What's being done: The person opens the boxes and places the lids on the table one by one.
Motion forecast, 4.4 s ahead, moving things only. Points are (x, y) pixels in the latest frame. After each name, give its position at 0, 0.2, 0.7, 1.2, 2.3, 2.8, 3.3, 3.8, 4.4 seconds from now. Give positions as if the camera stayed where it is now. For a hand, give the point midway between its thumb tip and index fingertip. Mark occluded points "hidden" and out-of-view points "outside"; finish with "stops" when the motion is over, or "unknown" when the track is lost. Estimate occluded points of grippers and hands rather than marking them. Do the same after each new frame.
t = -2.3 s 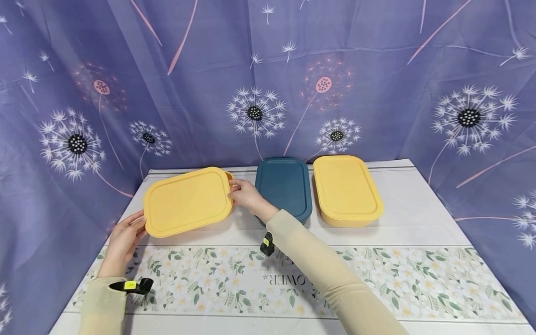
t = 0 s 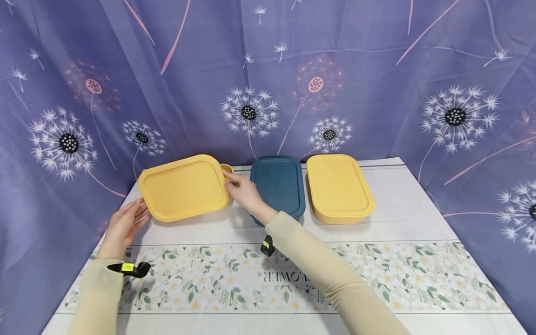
yellow plastic lid: (183, 188) (184, 189) (181, 192) (180, 195) (179, 204) (179, 207) (177, 211) (170, 218) (166, 223)
left hand: (144, 199) (146, 199) (145, 201) (139, 203) (137, 202) (135, 204) (134, 206) (130, 213) (129, 218)
right hand: (226, 176) (226, 176) (223, 183) (225, 183) (225, 198) (224, 203) (225, 211) (221, 219) (221, 223)

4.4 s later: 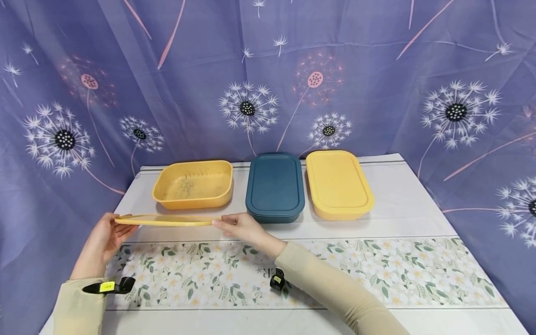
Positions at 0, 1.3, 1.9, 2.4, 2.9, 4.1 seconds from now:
yellow plastic lid: (165, 221) (170, 239) (169, 245) (167, 248) (161, 251) (156, 246)
right hand: (220, 220) (217, 235) (218, 239) (214, 246) (208, 254) (200, 250)

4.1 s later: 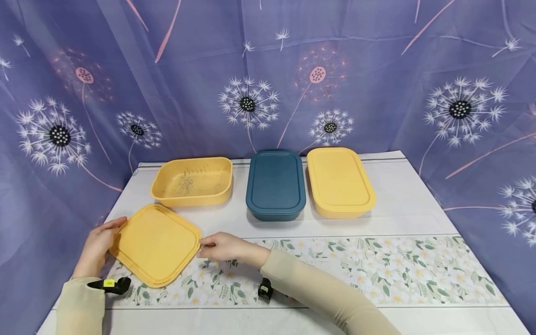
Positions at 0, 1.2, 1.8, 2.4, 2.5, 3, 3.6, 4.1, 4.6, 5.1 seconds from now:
yellow plastic lid: (156, 245) (157, 234) stops
left hand: (122, 222) (128, 213) (124, 214) (117, 211) (122, 206) (159, 190) (206, 188) (239, 191) (254, 192) (254, 192)
right hand: (200, 249) (203, 234) (208, 231) (224, 210) (230, 206) (262, 187) (296, 177) (299, 181) (301, 183) (306, 186)

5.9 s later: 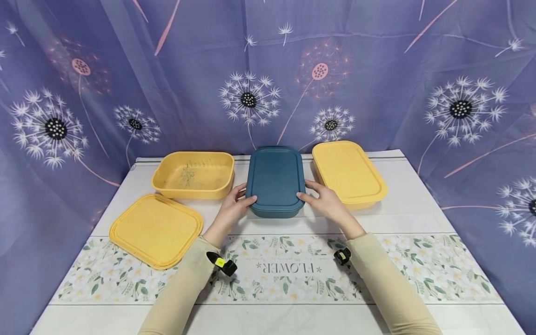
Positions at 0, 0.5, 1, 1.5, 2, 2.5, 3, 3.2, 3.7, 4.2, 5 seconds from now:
teal plastic lid: (276, 178) (275, 179) (276, 181) (275, 181) (272, 185) (268, 187) (269, 186) (270, 187) (269, 187) (265, 187) (265, 188)
teal plastic box base: (276, 214) (275, 215) (278, 219) (276, 220) (281, 220) (284, 220) (286, 221) (288, 221) (285, 221) (276, 224) (272, 223)
left hand: (255, 189) (255, 191) (255, 195) (257, 198) (259, 204) (259, 206) (250, 195) (242, 187) (242, 184) (239, 187) (237, 188)

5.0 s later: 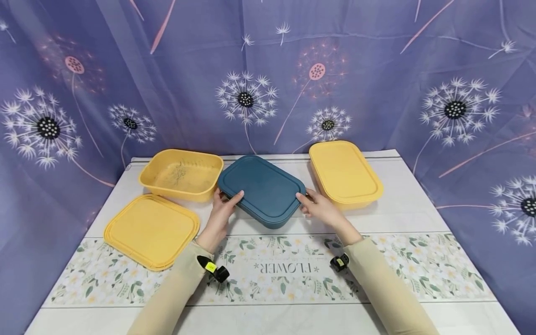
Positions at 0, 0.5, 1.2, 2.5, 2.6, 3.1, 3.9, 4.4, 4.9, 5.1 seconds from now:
teal plastic box base: (271, 224) (269, 223) (263, 217) (261, 214) (262, 213) (264, 207) stops
left hand: (234, 188) (233, 187) (233, 194) (235, 205) stops
right hand: (300, 193) (298, 197) (301, 189) (304, 182) (304, 180) (304, 173) (305, 172) (302, 187) (301, 192) (302, 192)

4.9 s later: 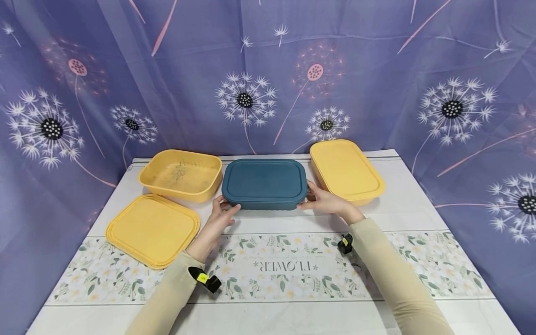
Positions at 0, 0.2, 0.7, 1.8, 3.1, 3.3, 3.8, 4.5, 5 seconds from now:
left hand: (234, 201) (235, 202) (231, 195) (234, 192) (236, 194) (236, 193) (235, 192) (230, 184) (234, 185)

